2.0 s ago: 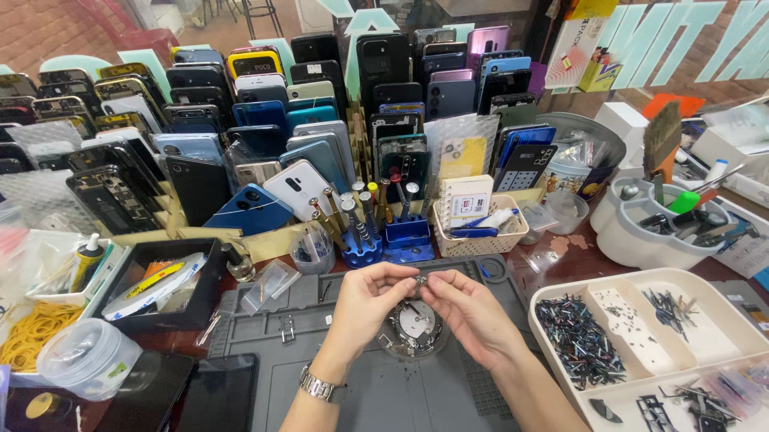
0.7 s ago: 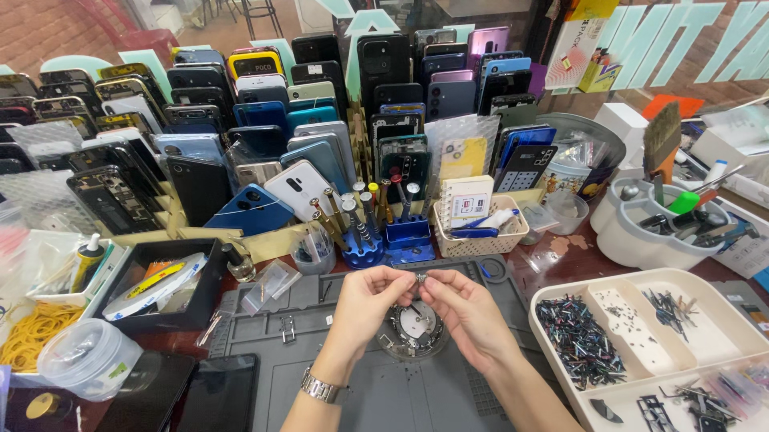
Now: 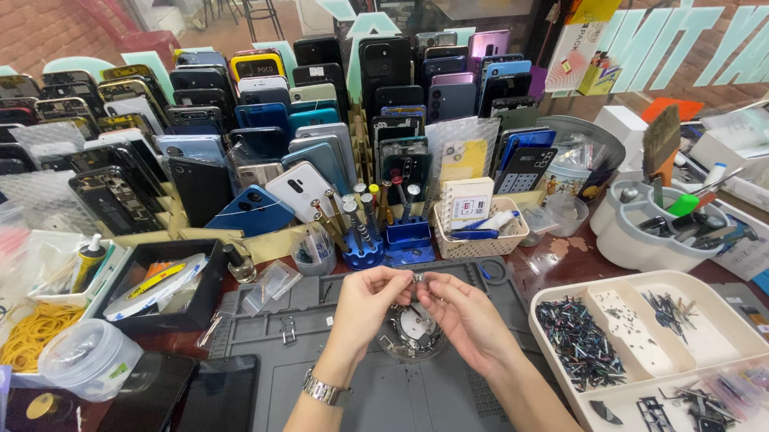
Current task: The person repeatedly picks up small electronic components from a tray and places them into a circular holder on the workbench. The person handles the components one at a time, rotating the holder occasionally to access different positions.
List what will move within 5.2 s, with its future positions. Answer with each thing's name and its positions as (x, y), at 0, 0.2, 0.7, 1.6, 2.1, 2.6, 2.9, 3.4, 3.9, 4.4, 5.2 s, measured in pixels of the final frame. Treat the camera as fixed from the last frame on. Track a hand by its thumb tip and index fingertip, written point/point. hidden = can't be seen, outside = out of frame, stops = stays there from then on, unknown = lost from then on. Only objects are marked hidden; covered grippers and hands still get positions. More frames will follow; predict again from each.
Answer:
left hand: (407, 276)/(414, 279) (414, 278)/(417, 279) (422, 279)/(421, 276) (422, 281)/(424, 282) (416, 277)/(423, 283) (416, 279)/(420, 289) (412, 276)/(418, 286) (419, 287)/(420, 280) stops

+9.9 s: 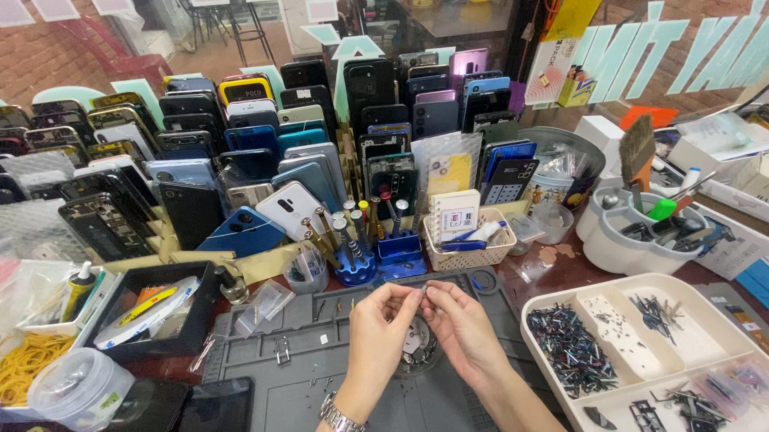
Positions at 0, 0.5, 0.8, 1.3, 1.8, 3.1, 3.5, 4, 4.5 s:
small dark metal phone component: (424, 289) (418, 294) (416, 294) (416, 292) hidden (617, 322) (620, 316) (622, 310) hidden
left hand: (417, 296)/(418, 298) (411, 295)/(413, 294) (412, 305)/(408, 298) (402, 294)/(411, 293) (414, 329)/(414, 322) (598, 316)/(604, 316) (600, 316)/(613, 316) (622, 312)/(614, 296) (613, 314)/(620, 317)
right hand: (435, 290)/(427, 286) (430, 293)/(423, 289) (427, 292)/(419, 291) (433, 289)/(423, 289) (448, 300)/(437, 291) (641, 313)/(618, 315) (644, 328)/(627, 318) (626, 325)/(626, 320) (636, 325)/(643, 325)

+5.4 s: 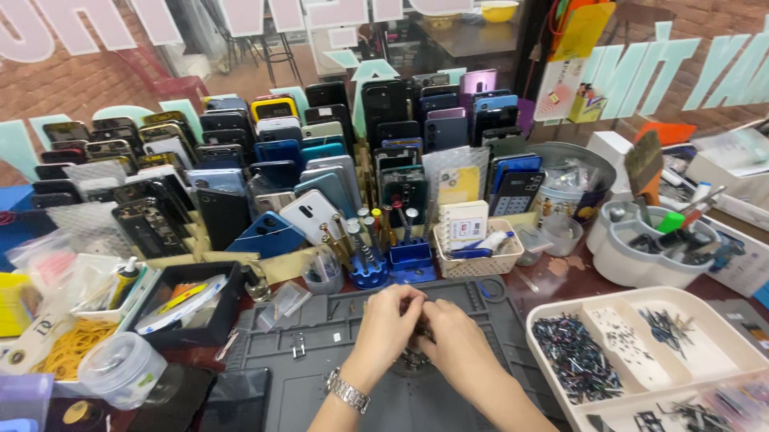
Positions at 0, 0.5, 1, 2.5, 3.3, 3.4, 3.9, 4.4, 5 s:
left hand: (418, 298)/(419, 300) (411, 303)/(416, 302) (416, 306)/(418, 298) (411, 308)/(413, 296) (402, 303)/(412, 295) (401, 302)/(408, 292) (410, 308)/(414, 298) stops
right hand: (419, 342)/(423, 318) (422, 315)/(425, 308) (423, 297)/(421, 299) (419, 306)/(418, 303) (427, 297)/(424, 295) (430, 295)/(421, 291) (418, 306)/(417, 305) (422, 305)/(419, 300) (428, 289)/(421, 298)

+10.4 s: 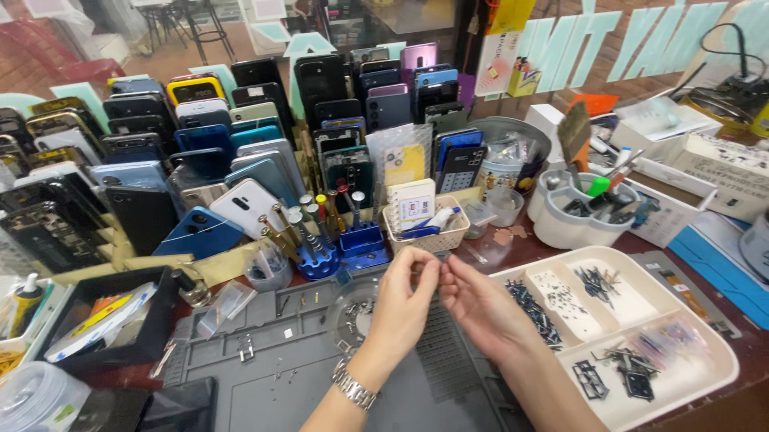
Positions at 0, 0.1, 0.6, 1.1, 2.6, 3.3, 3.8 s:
left hand: (435, 264)/(433, 266) (499, 263)/(494, 267) (550, 295)/(550, 292) (556, 290)/(551, 287) (408, 278)/(404, 276) (351, 301)/(354, 296) (354, 311)/(353, 302)
right hand: (456, 260)/(446, 267) (517, 263)/(505, 270) (564, 292)/(567, 301) (562, 291)/(565, 299) (493, 287)/(488, 267) (363, 321)/(372, 303) (379, 290)/(376, 287)

